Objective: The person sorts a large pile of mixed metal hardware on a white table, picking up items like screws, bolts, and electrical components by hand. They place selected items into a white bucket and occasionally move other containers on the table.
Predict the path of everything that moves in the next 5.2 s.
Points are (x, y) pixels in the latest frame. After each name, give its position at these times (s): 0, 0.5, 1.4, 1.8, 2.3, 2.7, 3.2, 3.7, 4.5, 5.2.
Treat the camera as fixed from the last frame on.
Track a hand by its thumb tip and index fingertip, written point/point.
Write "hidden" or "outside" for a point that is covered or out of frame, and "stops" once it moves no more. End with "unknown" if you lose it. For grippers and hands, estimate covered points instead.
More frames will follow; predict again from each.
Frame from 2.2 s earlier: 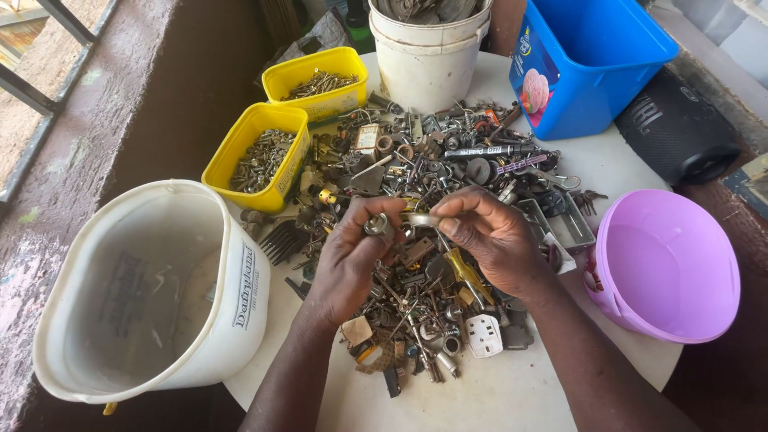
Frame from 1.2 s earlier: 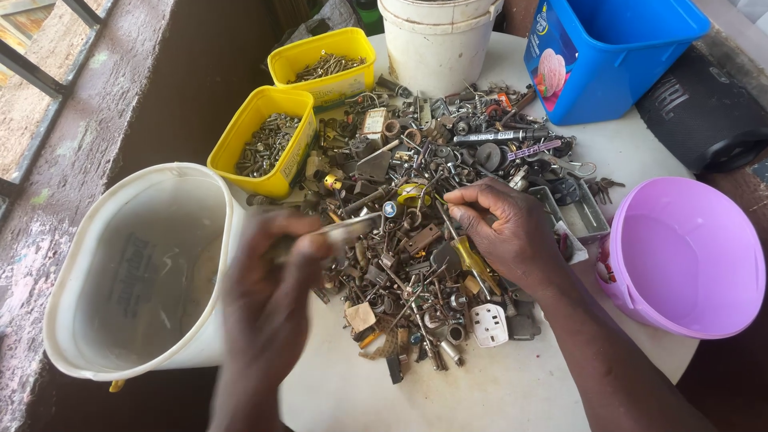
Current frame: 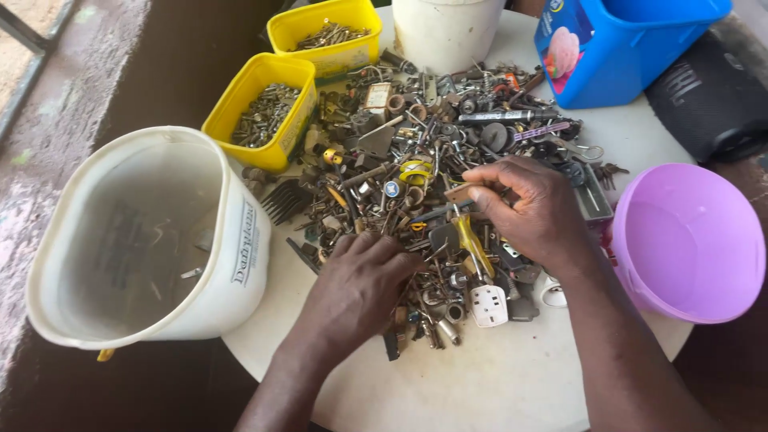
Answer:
flat rusty metal strip: (460, 191) (537, 172) hidden hidden hidden (572, 185) (390, 233) (308, 264) hidden hidden
grey metal channel bracket: (590, 194) (590, 194) (590, 194) (590, 194) (575, 180) (563, 169) (373, 189) (269, 209) (183, 269) (184, 257)
grey metal lever handle: hidden (515, 173) (515, 173) (515, 173) (515, 173) (515, 173) (515, 173) (515, 174) (515, 177) (422, 207)
left hand: (400, 280)/(423, 264) (358, 225)/(373, 208) (381, 239)/(368, 200) (387, 246)/(383, 216) (385, 255)/(382, 222) (366, 250)/(372, 227) (412, 251)/(409, 220) (305, 275)/(307, 237) (162, 257)/(155, 231) (426, 246)/(407, 204)
right hand: (474, 188)/(468, 175) (545, 149)/(534, 136) (504, 174)/(485, 146) (489, 203)/(454, 176) (561, 188)/(548, 174) (582, 162)/(572, 139) (393, 208)/(394, 181) (504, 176)/(503, 154) (536, 188)/(529, 178) (502, 186)/(478, 154)

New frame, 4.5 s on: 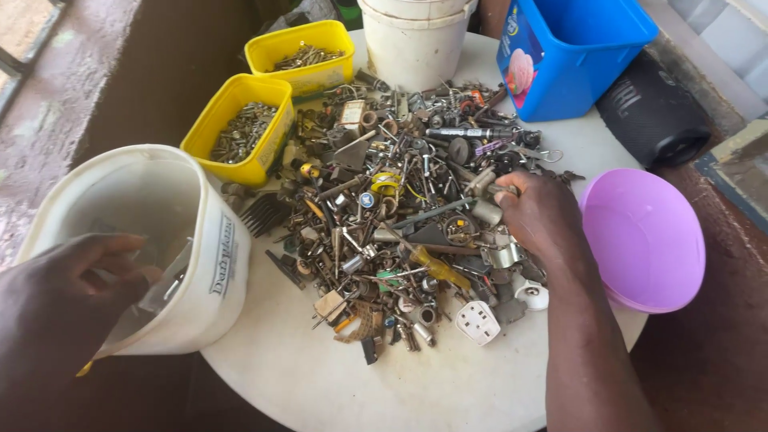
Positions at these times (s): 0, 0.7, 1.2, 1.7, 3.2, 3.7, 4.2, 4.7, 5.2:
grey metal lever handle: (486, 184) (395, 211) (153, 224) hidden hidden hidden hidden hidden hidden
short metal cylinder sleeve: (486, 212) (486, 204) (486, 198) hidden (423, 170) (427, 167) (373, 203) hidden hidden
brown threaded pipe fitting: (389, 127) (389, 127) (389, 127) (389, 127) (389, 127) (389, 127) (389, 127) (389, 127) (372, 146)
left hand: (147, 268)/(139, 243) (398, 246)/(382, 209) (157, 239)/(132, 238) (379, 290)/(372, 235) (345, 180)/(350, 159) (342, 191)/(353, 155) (372, 216)/(375, 199) (168, 235)/(146, 209) (260, 239)/(264, 215)
right hand: (505, 193)/(498, 184) (468, 190)/(448, 162) (480, 212)/(476, 190) (366, 276)/(376, 246) (420, 183)/(421, 155) (431, 178)/(426, 144) (402, 193)/(396, 198) (415, 123)/(405, 106) (384, 146)/(392, 146)

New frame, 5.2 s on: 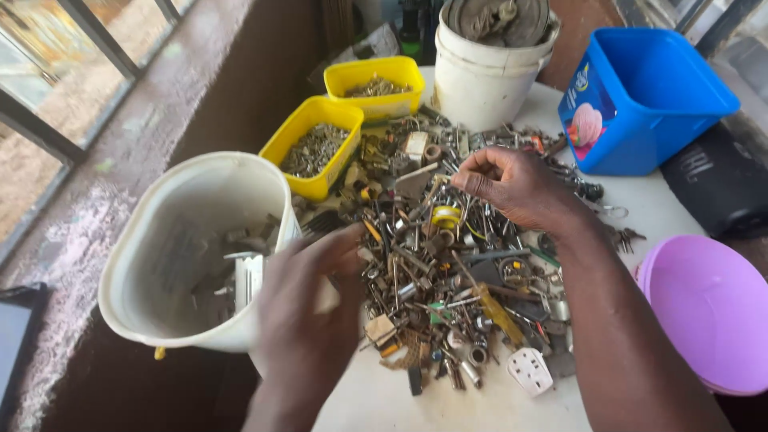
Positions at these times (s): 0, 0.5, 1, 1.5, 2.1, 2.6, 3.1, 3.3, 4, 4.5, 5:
brown threaded pipe fitting: (436, 180) (418, 194) (402, 208) (412, 247) hidden hidden hidden hidden hidden hidden hidden
brown pipe coupling: (432, 154) (432, 154) (434, 151) (432, 245) (373, 260) hidden hidden hidden hidden hidden hidden
flat triangular metal plate: (413, 185) (413, 185) (413, 185) (413, 185) (413, 185) (413, 185) (413, 185) (412, 184) (394, 227) (397, 249) (256, 241)
left hand: (346, 259)/(354, 237) (448, 239)/(443, 213) (409, 213)/(395, 197) (424, 257)/(425, 228) (377, 277)/(369, 244) (307, 228)/(314, 201) (399, 190)/(397, 164) (404, 189)/(403, 182) (383, 239)/(382, 222) (384, 258)/(383, 247) (223, 234)/(239, 215)
right hand: (455, 182)/(459, 183) (425, 205)/(426, 189) (438, 154)/(427, 155) (436, 242)/(435, 230) (449, 236)/(445, 218) (498, 195)/(498, 178) (488, 194)/(483, 183) (490, 193)/(485, 182) (487, 196)/(481, 187) (476, 206)/(471, 199) (457, 220)/(451, 213)

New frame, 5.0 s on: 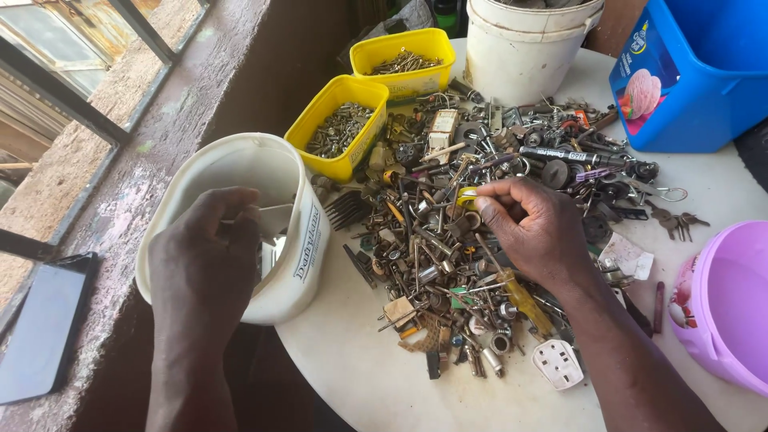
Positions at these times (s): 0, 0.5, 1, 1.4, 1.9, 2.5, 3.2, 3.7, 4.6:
yellow-handled screwdriver: (524, 300) (524, 300) (531, 272) (542, 232) (559, 288) stops
dull metal pipe nut: hidden hidden hidden hidden hidden hidden hidden (498, 181) (522, 166)
left hand: (243, 213)/(258, 194) (398, 246)/(417, 216) (420, 256)/(421, 251) (419, 218)/(433, 212) (430, 221)/(425, 220) (446, 224)/(430, 214) (457, 199)/(441, 208) (440, 180)/(452, 202) (425, 168)/(438, 187)
right hand: (482, 201)/(477, 194) (471, 211)/(463, 203) (498, 229)/(499, 233) (539, 170)/(534, 171) (495, 228)/(483, 223) (487, 226)/(484, 222) (491, 198)/(486, 187) (492, 195)/(491, 163) (495, 188)/(510, 152)

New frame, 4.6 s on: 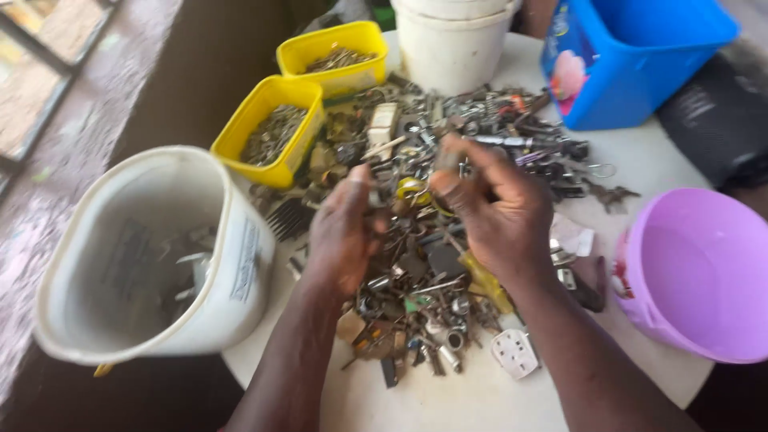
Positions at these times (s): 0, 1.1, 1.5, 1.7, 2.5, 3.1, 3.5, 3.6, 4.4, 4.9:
whitish pipe fitting: (374, 196) (447, 160) (445, 163) (435, 175) (450, 162) (432, 163) (402, 191) (389, 205) hidden hidden
dull metal pipe nut: (449, 157) (473, 156) (470, 158) (460, 171) (477, 163) (459, 161) (430, 189) (417, 201) (412, 215) (286, 234)
short copper-brown pipe ring: hidden hidden (396, 201) (379, 204) (374, 196) (364, 188) hidden hidden hidden hidden
left hand: (358, 166)/(375, 185) (401, 216)/(388, 212) (415, 222)/(395, 214) (397, 224)/(377, 198) (401, 222)/(378, 194) (385, 205)/(353, 176) (208, 225)/(137, 183) (272, 233)/(223, 179) (344, 264)/(338, 216) (308, 243)/(294, 218)
right hand: (424, 183)/(436, 143) (456, 167)/(456, 153) (456, 167)/(458, 153) (449, 183)/(447, 162) (447, 193)/(438, 179) (450, 173)/(444, 162) (413, 210)/(407, 190) (405, 219)/(396, 198) (401, 234)/(415, 211) (432, 221)/(418, 220)

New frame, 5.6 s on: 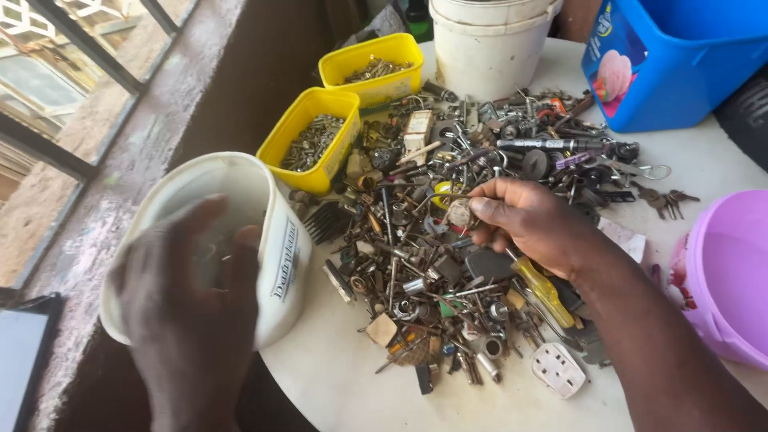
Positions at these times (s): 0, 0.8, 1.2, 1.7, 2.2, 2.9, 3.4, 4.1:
small round disc with wire: (461, 214) (436, 236) (422, 249) hidden hidden hidden hidden hidden
small metal ring fitting: hidden hidden hidden hidden hidden hidden (371, 196) (248, 245)
left hand: (255, 235)/(227, 206) (461, 233)/(446, 224) (435, 270)/(423, 249) (348, 262)/(347, 258) (386, 174)/(379, 136) (404, 194)/(399, 182) (408, 204)/(381, 186) (242, 248)/(256, 226)
right hand: (476, 208)/(469, 207) (486, 190)/(477, 182) (430, 244)/(412, 242) (455, 213)/(459, 214) (483, 173)/(490, 200) (517, 146)/(511, 171) (499, 156)/(498, 180) (480, 180)/(485, 187)

